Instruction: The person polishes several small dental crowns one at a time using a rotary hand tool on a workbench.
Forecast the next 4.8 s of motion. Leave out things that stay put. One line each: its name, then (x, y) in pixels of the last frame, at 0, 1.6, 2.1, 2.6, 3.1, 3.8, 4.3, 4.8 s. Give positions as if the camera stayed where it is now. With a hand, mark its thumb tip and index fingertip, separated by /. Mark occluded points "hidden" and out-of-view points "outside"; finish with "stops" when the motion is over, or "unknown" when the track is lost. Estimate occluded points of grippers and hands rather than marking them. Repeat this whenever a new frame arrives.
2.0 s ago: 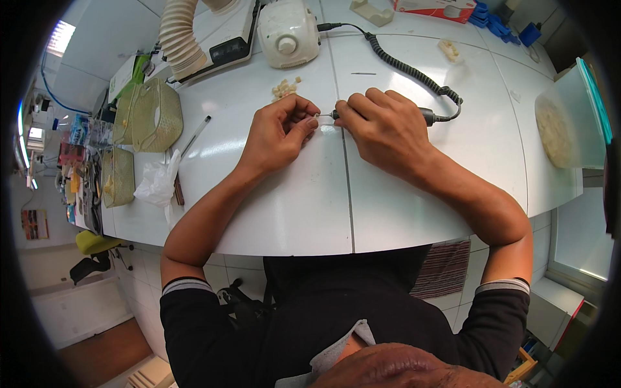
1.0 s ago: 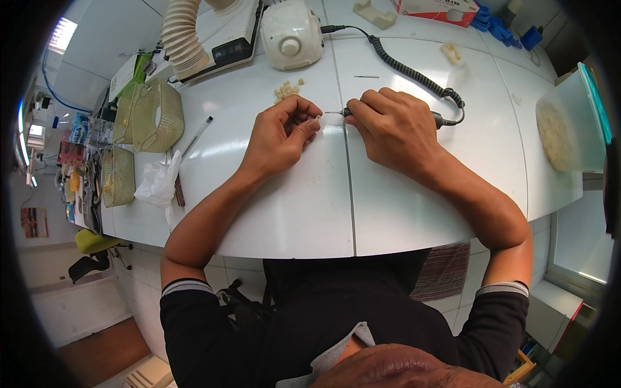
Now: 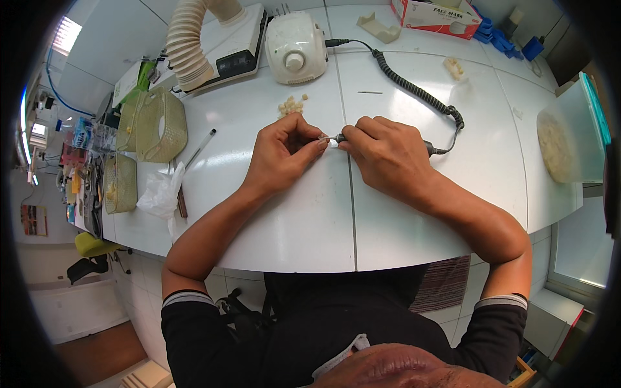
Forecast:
small ivory dental crown: (322, 137) (315, 152) (324, 156) stops
left hand: (324, 143)/(317, 141) (318, 164)/(309, 155) (325, 165)/(314, 162) (326, 167)/(326, 154) (330, 165)/(325, 152) stops
right hand: (346, 145)/(357, 143) (358, 149)/(359, 131) (354, 163)/(351, 140) stops

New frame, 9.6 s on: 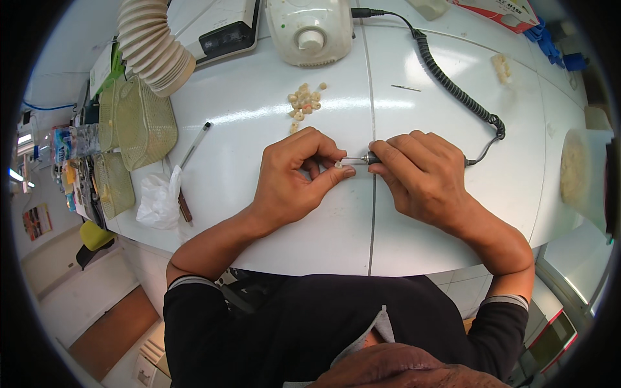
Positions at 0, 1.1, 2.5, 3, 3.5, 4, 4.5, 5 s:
black rotary handpiece with coiled cord: (414, 160) (413, 163) (433, 107) (441, 113) stops
small ivory dental crown: (339, 164) (342, 164) (340, 120) (335, 117) (329, 114) (322, 110) (321, 120) (328, 119)
left hand: (348, 173)/(338, 160) (346, 173)/(340, 163) (348, 126)/(343, 118) (346, 124)/(342, 112) (346, 133)/(344, 123) (331, 120)/(325, 100) (333, 130)/(322, 112) (334, 131)/(324, 112)
right hand: (376, 167)/(381, 154) (375, 170)/(379, 157) (396, 108)/(393, 90) unknown

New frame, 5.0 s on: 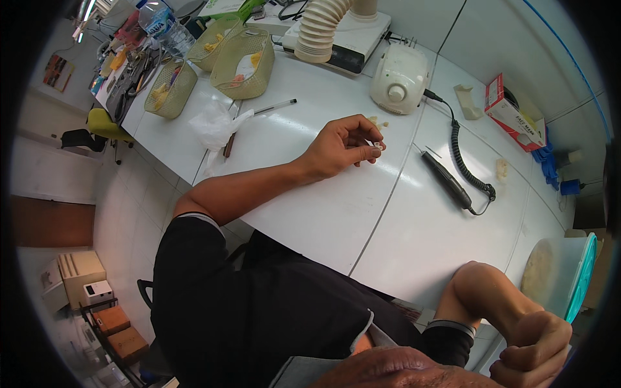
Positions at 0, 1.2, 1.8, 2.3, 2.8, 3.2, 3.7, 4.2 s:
right hand: outside outside/(505, 384) outside/(502, 384) stops

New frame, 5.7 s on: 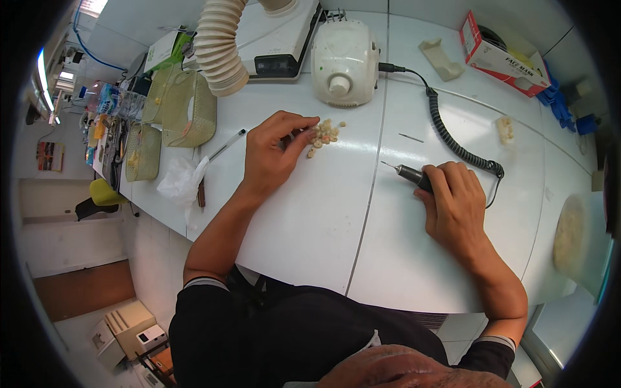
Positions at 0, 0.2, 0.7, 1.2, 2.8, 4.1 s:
black rotary handpiece with coiled cord: (434, 184) (430, 184) (430, 185) (424, 185) (416, 192) (415, 191)
left hand: (309, 134)/(313, 121) (311, 137)/(313, 126) (309, 137)/(313, 130) (304, 134)/(308, 128) (467, 114)/(471, 102) (481, 114)/(479, 110)
right hand: (422, 190)/(429, 171) (420, 191)/(426, 172) (414, 191)/(423, 177) (408, 189)/(418, 178) (400, 200)/(407, 184) (401, 199)/(407, 182)

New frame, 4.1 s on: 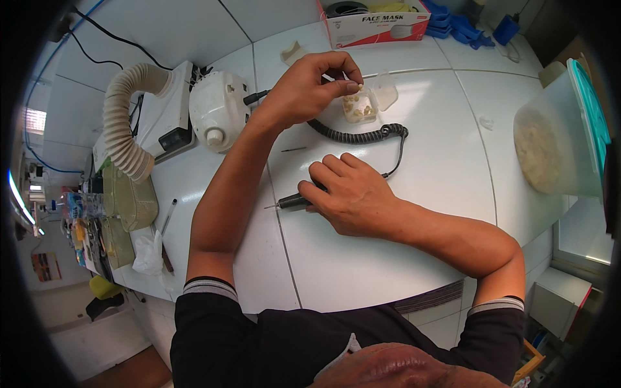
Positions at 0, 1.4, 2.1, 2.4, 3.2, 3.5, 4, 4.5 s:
black rotary handpiece with coiled cord: (325, 193) (345, 181) stops
small ivory dental crown: (360, 86) (273, 172) (283, 177) (284, 177) stops
left hand: (357, 89)/(356, 86) (274, 179)/(268, 166) (281, 184)/(280, 173) (280, 186)/(280, 177) stops
right hand: (317, 205)/(313, 189) (324, 192)/(335, 175) (323, 190)/(341, 175) stops

